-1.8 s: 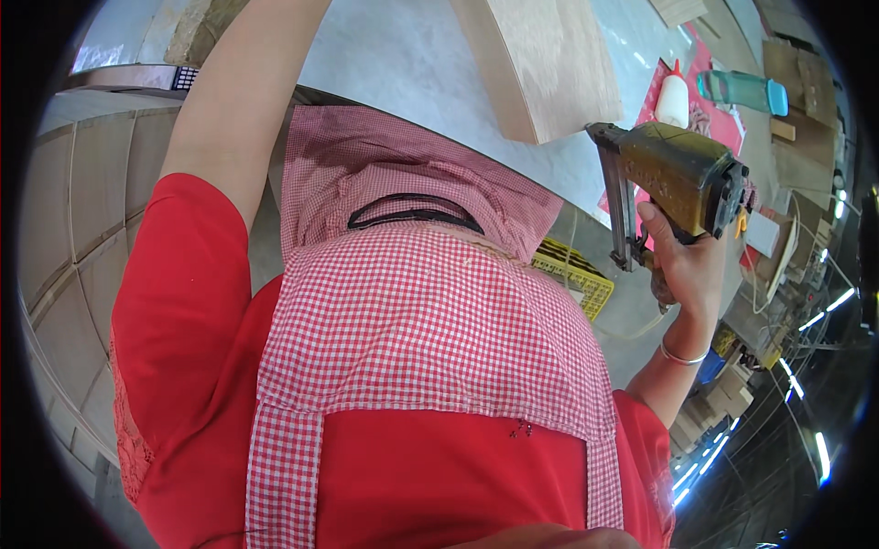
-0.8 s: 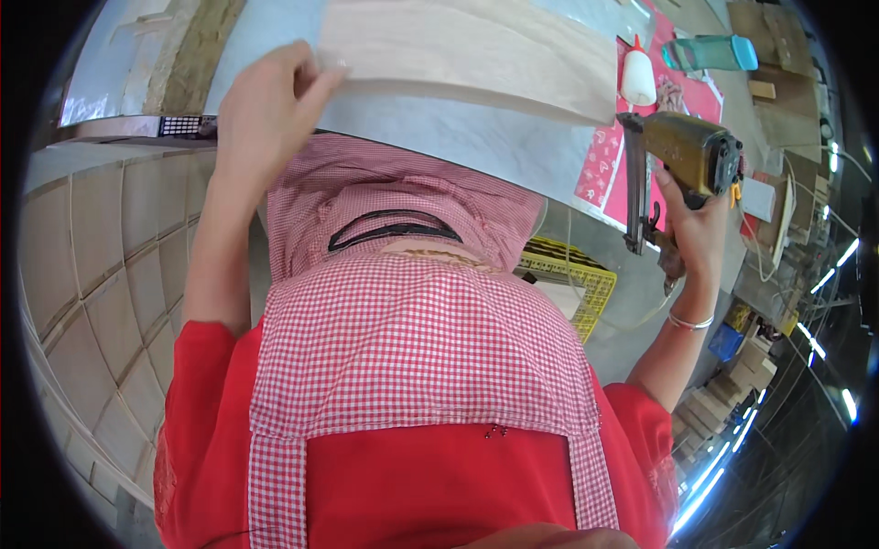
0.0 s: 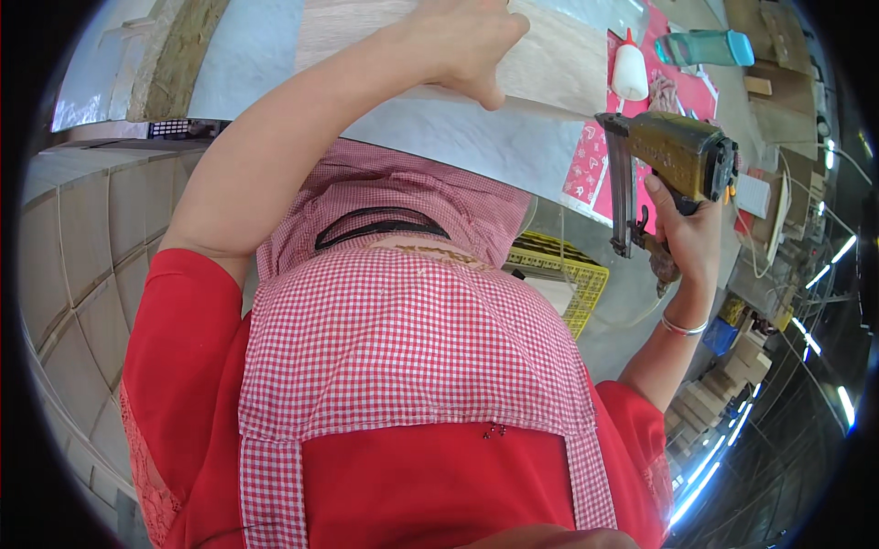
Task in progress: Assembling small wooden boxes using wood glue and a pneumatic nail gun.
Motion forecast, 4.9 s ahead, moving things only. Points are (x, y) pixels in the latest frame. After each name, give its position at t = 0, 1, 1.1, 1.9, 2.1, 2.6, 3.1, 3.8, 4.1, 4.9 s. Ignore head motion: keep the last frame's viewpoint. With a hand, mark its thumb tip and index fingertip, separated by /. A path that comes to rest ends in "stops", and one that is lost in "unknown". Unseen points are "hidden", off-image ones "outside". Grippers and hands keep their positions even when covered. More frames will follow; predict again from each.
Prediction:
pneumatic nail gun: (665, 167) (555, 129) (554, 130) (494, 135) (402, 128) (300, 122) (318, 122) (245, 62) (227, 69) (676, 160)
open wooden box: (460, 55) (497, 41) (495, 41) (424, 38) (407, 26) (407, 16) (414, 11) (401, 16) (414, 18) (450, 24)
left hand: (490, 89)/(495, 29) (431, 69)/(439, 16) (432, 70)/(440, 17) (331, 90)/outside (341, 102)/outside (366, 77)/outside (373, 79)/outside (377, 87)/outside unknown
right hand: (647, 180)/(658, 170) (570, 148)/(588, 151) (568, 149)/(587, 152) (543, 149)/(564, 141) (491, 137)/(518, 129) (430, 117)/(462, 101) (428, 136)/(463, 120) (405, 53)/(445, 33) (390, 44)/(430, 36) (674, 160)/(681, 159)

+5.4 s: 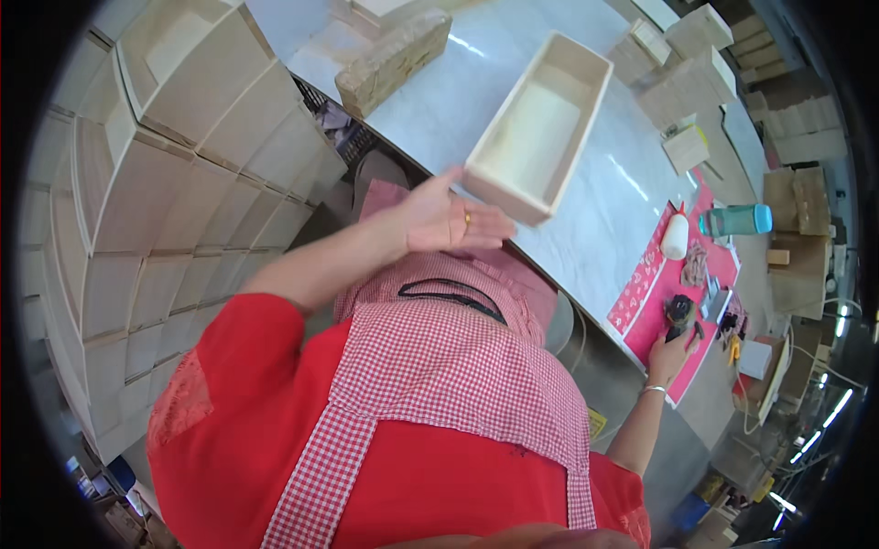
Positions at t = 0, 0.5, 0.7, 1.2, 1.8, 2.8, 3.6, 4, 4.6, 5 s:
open wooden box: (541, 128) (538, 129) (538, 125) (491, 18) outside outside (183, 53) stops
left hand: (469, 159)/(502, 215) (485, 128)/(482, 133) (509, 133)/(504, 138) (449, 139)/(397, 51) (131, 7)/outside outside/(130, 15) (501, 106)/(502, 124) (548, 95)/(545, 94) (634, 51)/(609, 25) (654, 58)/(627, 22)
right hand: (665, 333)/(691, 326) (607, 213)/(608, 204) (569, 172)/(558, 169) (565, 156)/(543, 104) outside outside (635, 151)/(651, 155) (666, 143)/(699, 170) (674, 172)/(708, 190) (646, 249)/(676, 257)

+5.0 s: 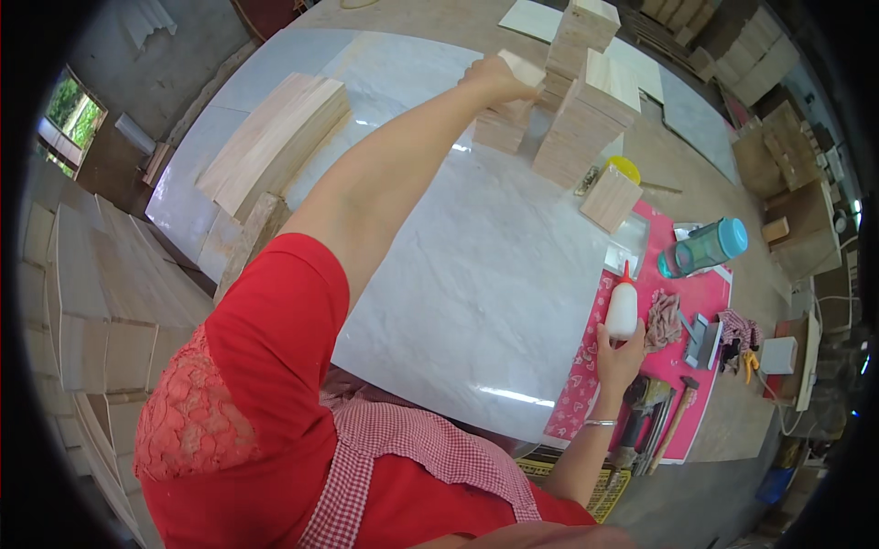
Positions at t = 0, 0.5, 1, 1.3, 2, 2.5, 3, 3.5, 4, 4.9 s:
white glue bottle with red nozzle: (622, 309) (663, 328) (528, 369) (500, 364) (553, 357) (566, 350) (629, 292) (624, 300) stops
small square wooden panel: (521, 71) (448, 272) (460, 307) (465, 300) (460, 303) (461, 304) (468, 293) (544, 293) (559, 306) (561, 306)
left hand: (532, 102)/(491, 72) (447, 261)/(441, 236) (453, 301)/(459, 291) (455, 301)/(461, 290) (454, 302)/(454, 296) (452, 302)/(451, 298) (458, 294)/(462, 287) (479, 273)/(484, 238) (221, 163)/(211, 194) (245, 138)/(237, 146)
right hand: (598, 326)/(640, 318) (663, 332)/(672, 327) (539, 365)/(573, 344) (504, 357)/(549, 337) (551, 352)/(597, 337) (563, 346)/(606, 336) (610, 291)/(639, 295) (525, 303)/(541, 280) (549, 307)/(559, 297) (546, 313)/(563, 303)

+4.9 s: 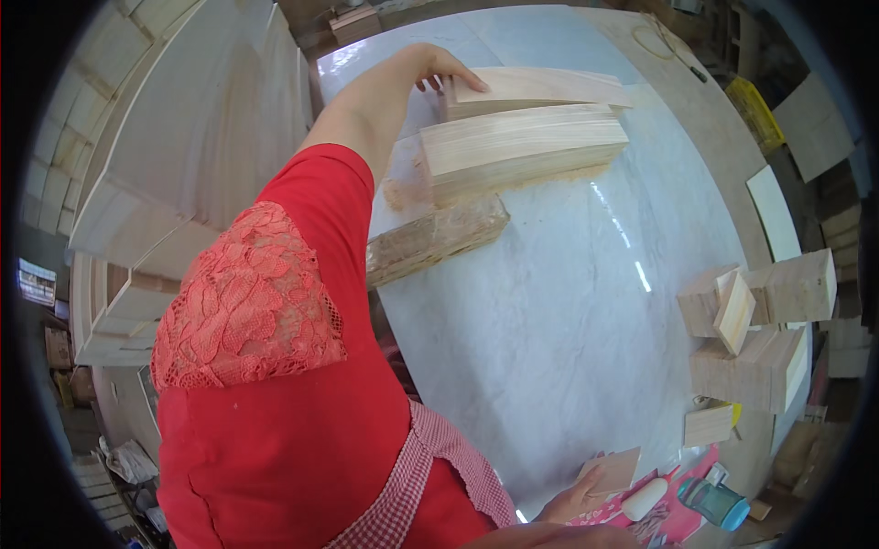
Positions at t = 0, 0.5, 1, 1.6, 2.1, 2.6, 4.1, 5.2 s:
small square wooden panel: (611, 474) (607, 477) (603, 471) (598, 464) (598, 456) (595, 454) (608, 458) (547, 473)
bundle of long wooden planks: (538, 89) (538, 95) (538, 96) (535, 76) (533, 109) (533, 111) (493, 121) (493, 121)
long wooden plank: hidden hidden hidden hidden hidden (529, 89) (601, 194) (457, 281)
left hand: (483, 86)/(462, 80) (511, 99)/(496, 104) (518, 109)/(498, 110) (508, 65)/(500, 72) (482, 80)/(478, 90) (505, 92)/(484, 98) (547, 198)/(561, 179) (487, 368)/(545, 338)
right hand: (598, 469)/(609, 465) (593, 471)/(611, 465) (592, 458)/(617, 450) (582, 462)/(604, 455) (583, 456)/(605, 448) (584, 453)/(606, 445) (595, 459)/(596, 449) (530, 474)/(557, 476)

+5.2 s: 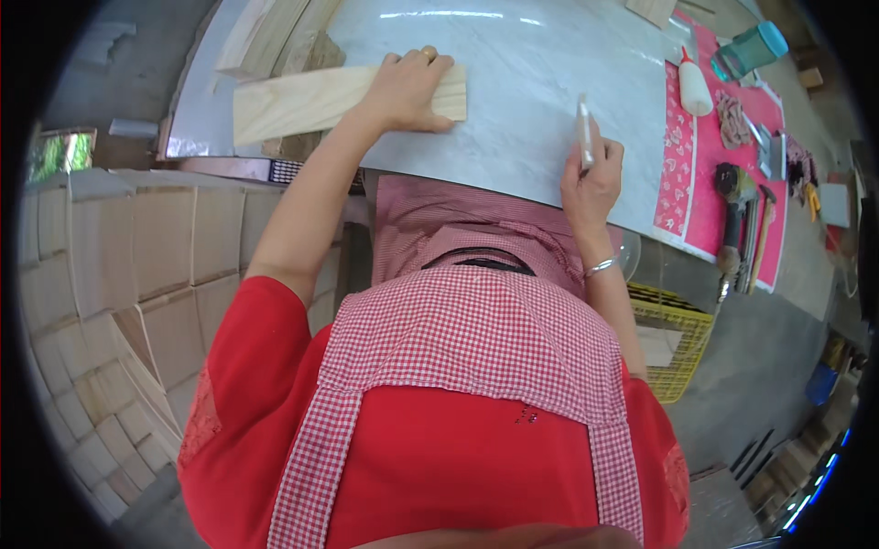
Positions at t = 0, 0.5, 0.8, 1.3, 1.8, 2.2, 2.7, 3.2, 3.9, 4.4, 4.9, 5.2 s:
small square wooden panel: (585, 133) (561, 126) (551, 120) (571, 107) (556, 116) (530, 111) (526, 112) (526, 114) (532, 115) (528, 115) stops
long wooden plank: (350, 100) (346, 110) (356, 113) (357, 120) (389, 112) (401, 105) (410, 104) (412, 102) (413, 103) (416, 102) (421, 99) (424, 98)
left hand: (444, 123)/(448, 61) (442, 138)/(453, 81) (450, 140)/(462, 78) (459, 144)/(466, 78) (500, 143)/(510, 69) (506, 141)/(523, 67) (509, 138)/(526, 68) (508, 140)/(525, 72) (509, 144)/(523, 70) (502, 142)/(521, 70) stops
right hand: (578, 151)/(594, 125) (554, 148)/(585, 98) (536, 137)/(582, 97) (563, 120)/(563, 131) (548, 143)/(562, 119) (514, 141)/(536, 90) (509, 140)/(534, 92) (507, 142)/(534, 91) (508, 175)/(534, 94) (543, 136)/(541, 100) (516, 86)/(497, 91) (521, 88)/(503, 89)

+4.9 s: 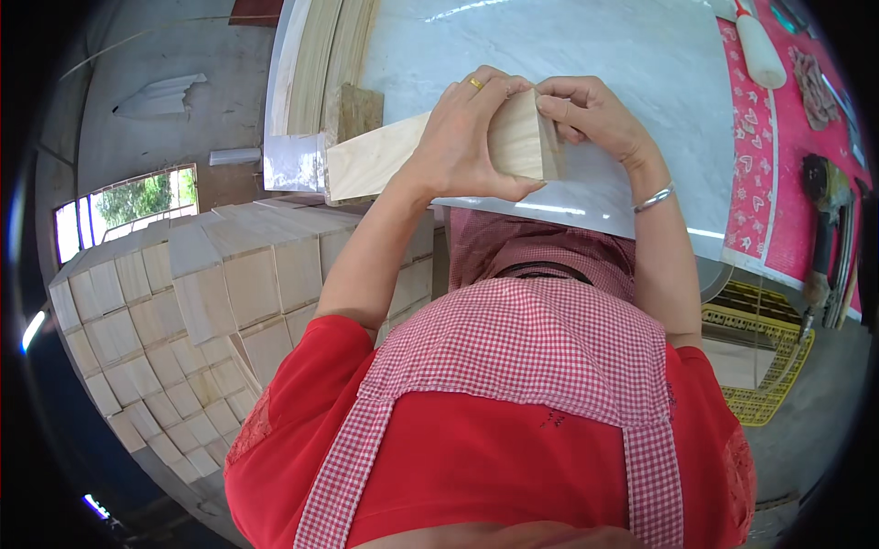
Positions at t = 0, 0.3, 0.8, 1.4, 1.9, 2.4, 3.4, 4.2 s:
pneumatic nail gun: (824, 203) (824, 203) (824, 203) (824, 203) (837, 193) (737, 164) (658, 107) (634, 36)
small square wooden panel: (551, 140) (551, 141) (552, 134) (547, 136) (550, 156) (553, 175) stops
left hand: (528, 176)/(527, 89) (530, 176)/(528, 88) (529, 169)/(528, 84) (528, 165)/(527, 81) (556, 153)/(546, 71) (553, 170)/(535, 80) (564, 164)/(532, 84) (567, 170)/(535, 98)
right hand: (538, 101)/(526, 107) (539, 105)/(529, 106) (550, 183)/(552, 159) (705, 176)/(711, 178) (826, 215)/(847, 208) (732, 214)/(741, 163) (659, 167)/(654, 109) (641, 86)/(651, 54)

